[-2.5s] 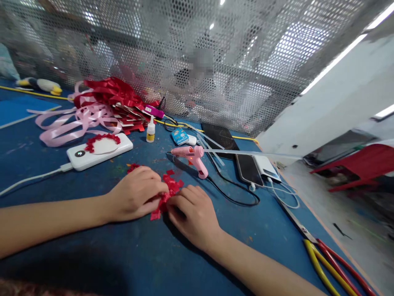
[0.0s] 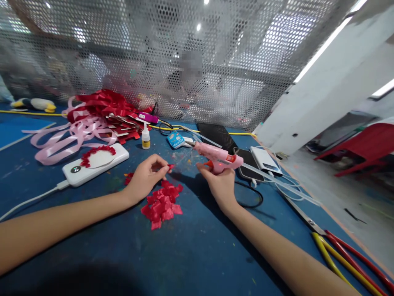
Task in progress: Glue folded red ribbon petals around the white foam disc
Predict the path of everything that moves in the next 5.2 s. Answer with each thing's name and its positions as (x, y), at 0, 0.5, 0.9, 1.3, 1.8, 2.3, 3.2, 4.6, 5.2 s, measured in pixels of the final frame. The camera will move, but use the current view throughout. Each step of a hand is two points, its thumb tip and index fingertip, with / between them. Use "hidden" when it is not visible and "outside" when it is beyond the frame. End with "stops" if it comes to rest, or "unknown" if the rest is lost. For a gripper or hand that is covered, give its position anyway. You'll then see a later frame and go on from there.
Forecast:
pink hot glue gun: (219, 156) (211, 160) (201, 163) (200, 163) (200, 163) (200, 163) (196, 159) stops
folded red ribbon petal: (171, 168) (164, 161) (165, 160) (165, 162) (165, 161) (165, 162) (168, 162) (177, 184) (177, 186)
left hand: (169, 166)/(165, 167) (165, 162)/(156, 156) (165, 162)/(156, 156) (166, 162)/(156, 156) (165, 163)/(156, 156) (165, 163)/(156, 157) (166, 165)/(157, 157) (175, 185)/(164, 173) (174, 185)/(164, 173)
right hand: (199, 163)/(207, 173) (198, 166)/(206, 177) (198, 172)/(200, 177) (199, 172)/(199, 176) (200, 172)/(200, 174) (200, 172)/(200, 173) (199, 168)/(202, 162) (182, 184)/(177, 183) (181, 185)/(178, 185)

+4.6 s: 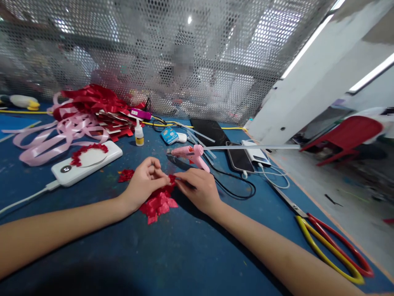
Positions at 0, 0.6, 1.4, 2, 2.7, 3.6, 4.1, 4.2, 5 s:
left hand: (170, 179)/(159, 168) (169, 179)/(158, 168) (169, 181)/(165, 171) (170, 182)/(166, 171) (166, 182)/(166, 172) (164, 186)/(171, 182) (167, 181)/(168, 172) (167, 181)/(168, 172) (168, 182)/(170, 179)
right hand: (176, 178)/(172, 177) (176, 179)/(173, 179) (178, 180)/(175, 183) (179, 179)/(175, 180) (176, 181)/(175, 183) (171, 189)/(174, 197) (185, 174)/(184, 174) (180, 179)/(180, 179) (177, 184)/(175, 183)

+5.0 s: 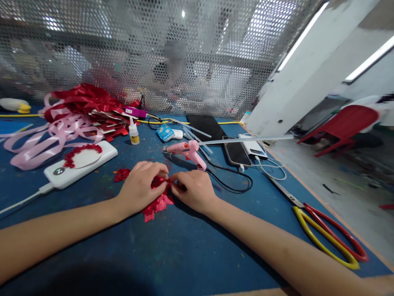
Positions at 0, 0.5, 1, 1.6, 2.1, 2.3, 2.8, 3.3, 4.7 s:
pink hot glue gun: (187, 149) (187, 149) (187, 149) (187, 149) (187, 149) (187, 149) (188, 149) (195, 146) (187, 152)
folded red ribbon petal: hidden hidden hidden hidden hidden (159, 169) (155, 160) (152, 156) (153, 156)
left hand: (164, 179)/(166, 176) (164, 177)/(165, 177) (136, 160)/(141, 160) (128, 163)/(136, 167) (156, 173)/(155, 176) (157, 167)/(156, 170) (158, 160)/(154, 157) (154, 157)/(150, 150) (153, 157)/(143, 148)
right hand: (173, 180)/(172, 180) (172, 179)/(171, 179) (171, 181)/(172, 180) (172, 182)/(172, 183) (173, 182)/(172, 183) (179, 172)/(178, 174) (190, 158)/(193, 149) (184, 158)/(195, 156) (187, 162)/(191, 161)

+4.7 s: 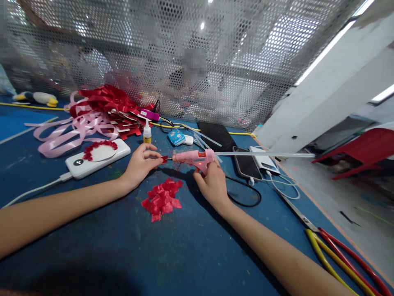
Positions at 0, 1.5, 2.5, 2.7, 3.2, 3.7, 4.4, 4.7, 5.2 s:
folded red ribbon petal: (164, 159) (165, 160) (170, 169) (174, 180) (174, 182) (175, 184) (175, 184) hidden hidden
left hand: (165, 159)/(155, 150) (166, 160)/(156, 151) (169, 169)/(160, 158) (172, 178)/(165, 166) (172, 181)/(166, 170) (172, 181)/(166, 170) (172, 181)/(171, 171) (169, 183)/(172, 176) (169, 185)/(175, 181)
right hand: (197, 169)/(200, 168) (195, 167)/(198, 159) (199, 170)/(199, 172) (180, 181)/(178, 177) (177, 182)/(176, 182) (179, 182)/(177, 183) (180, 183)/(179, 185) (180, 184)/(179, 187) (177, 185)/(180, 190)

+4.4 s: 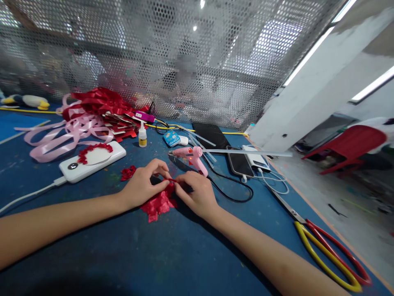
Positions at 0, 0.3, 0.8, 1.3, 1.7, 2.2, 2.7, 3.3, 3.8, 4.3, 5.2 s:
left hand: (168, 181)/(167, 172) (165, 183)/(168, 176) (165, 185)/(171, 181) (165, 181)/(167, 175) (165, 181)/(167, 176) (166, 182)/(169, 178) (166, 183)/(170, 180) (166, 184)/(170, 180) (140, 163)/(146, 162) (142, 162)/(145, 162) (156, 188)/(155, 189)

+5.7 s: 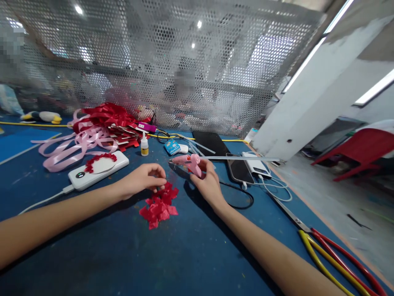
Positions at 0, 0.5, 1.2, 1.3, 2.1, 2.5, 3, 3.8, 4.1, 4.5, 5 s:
pink hot glue gun: (190, 162) (195, 168) (190, 172) (190, 173) (188, 173) (189, 173) (189, 169) (191, 161) stops
folded red ribbon petal: (167, 185) (160, 171) (159, 170) (159, 171) (160, 171) (160, 171) (160, 171) (165, 179) (166, 179) (167, 183) (166, 195)
left hand: (169, 180)/(164, 179) (162, 169)/(159, 166) (158, 168)/(150, 158) (158, 168)/(150, 158) (159, 169)/(150, 159) (159, 169)/(151, 159) (160, 169)/(152, 159) (164, 176)/(157, 162) (163, 175)/(157, 161) (165, 180)/(161, 164) (167, 191)/(166, 173)
right hand: (194, 173)/(198, 163) (187, 174)/(192, 171) (190, 179)/(191, 175) (190, 179)/(191, 175) (191, 179)/(188, 175) (191, 179)/(188, 175) (190, 175)/(192, 170) (197, 171)/(202, 170) (181, 183)/(180, 182) (175, 185)/(172, 184) (171, 193)/(169, 195)

